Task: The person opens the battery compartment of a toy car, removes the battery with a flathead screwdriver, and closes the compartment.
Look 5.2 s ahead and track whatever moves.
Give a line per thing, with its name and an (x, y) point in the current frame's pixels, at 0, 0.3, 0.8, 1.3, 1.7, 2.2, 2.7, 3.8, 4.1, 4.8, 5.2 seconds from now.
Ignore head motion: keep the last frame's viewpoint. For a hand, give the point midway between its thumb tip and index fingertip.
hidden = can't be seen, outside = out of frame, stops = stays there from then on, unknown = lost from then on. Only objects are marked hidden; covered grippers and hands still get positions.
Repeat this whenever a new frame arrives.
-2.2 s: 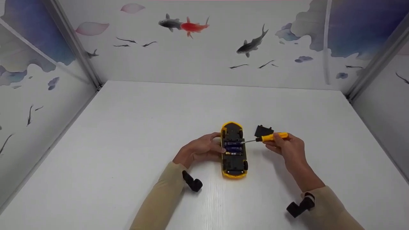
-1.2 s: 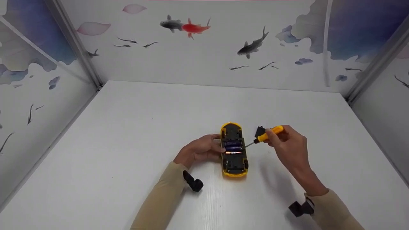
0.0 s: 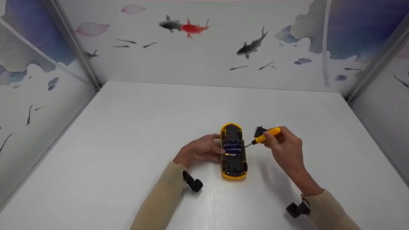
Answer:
yellow-handled screwdriver: (263, 138) (265, 140) (266, 141) (264, 142) (261, 143) (265, 146) (266, 148) (300, 129) (304, 127) (305, 133) (303, 137)
right hand: (267, 134) (274, 135) (277, 135) (271, 135) (266, 138) (273, 141) (277, 142) (309, 124) (311, 120) (311, 124) (306, 129)

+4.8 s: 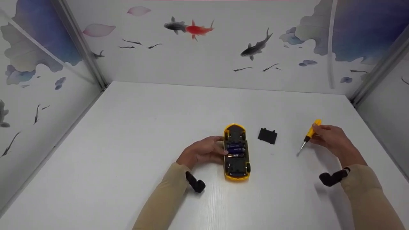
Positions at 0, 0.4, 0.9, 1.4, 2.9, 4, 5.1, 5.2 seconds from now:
yellow toy car: (236, 153) (236, 153) (236, 153) (237, 153) (236, 151) (233, 153) (235, 145) (236, 143)
left hand: (232, 147) (232, 147) (232, 147) (232, 147) (233, 145) (230, 142) (228, 134) (227, 132)
right hand: (316, 126) (310, 131) (309, 133) (311, 132) (297, 135) (256, 130) (258, 127) (260, 125)

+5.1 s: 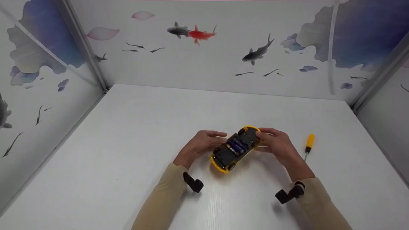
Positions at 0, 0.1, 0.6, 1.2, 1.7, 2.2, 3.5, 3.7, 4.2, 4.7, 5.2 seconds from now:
yellow toy car: (236, 149) (237, 147) (241, 135) (239, 134) (239, 134) (239, 137) (239, 147) stops
left hand: (229, 138) (228, 136) (225, 132) (223, 132) (223, 131) (222, 132) (225, 140) stops
right hand: (259, 131) (261, 130) (268, 128) (264, 132) (263, 132) (264, 135) (252, 134) (245, 137) (238, 148) stops

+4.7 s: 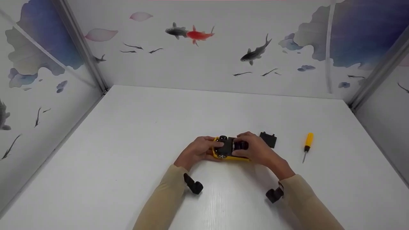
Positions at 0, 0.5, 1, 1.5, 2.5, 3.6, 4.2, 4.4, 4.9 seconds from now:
black and gold battery: (234, 146) (233, 147) (233, 148) (233, 149) (237, 147) (267, 149) (279, 148) (280, 150) (280, 155)
right hand: (236, 147) (235, 146) (235, 150) (235, 152) (239, 148) (265, 149) (276, 148) (277, 150) (278, 155)

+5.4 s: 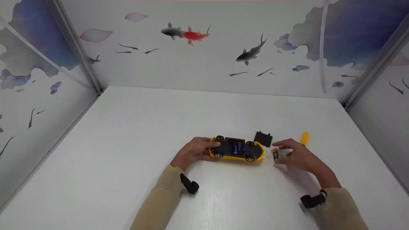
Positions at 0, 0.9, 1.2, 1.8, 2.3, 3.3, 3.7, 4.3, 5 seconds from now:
purple battery: (235, 148) (235, 148) (235, 148) (236, 146) (237, 146) (237, 145) (236, 147) (240, 145) (254, 141)
right hand: (274, 154) (250, 146) (242, 147) (236, 148) (236, 147) (237, 148) (236, 150) (239, 147) (255, 143)

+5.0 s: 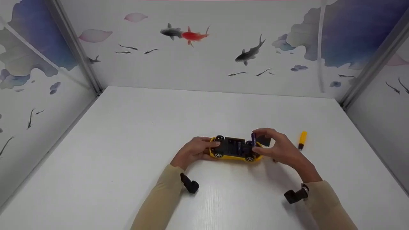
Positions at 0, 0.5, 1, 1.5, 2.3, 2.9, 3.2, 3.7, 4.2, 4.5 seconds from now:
purple battery: (254, 140) (270, 139) (277, 142) (280, 148) (279, 153) (278, 155) (278, 155) (278, 155) hidden hidden
right hand: (255, 142) (270, 139) (277, 143) (279, 149) (278, 155) (277, 154) (278, 145) (268, 145) (254, 147) (247, 148)

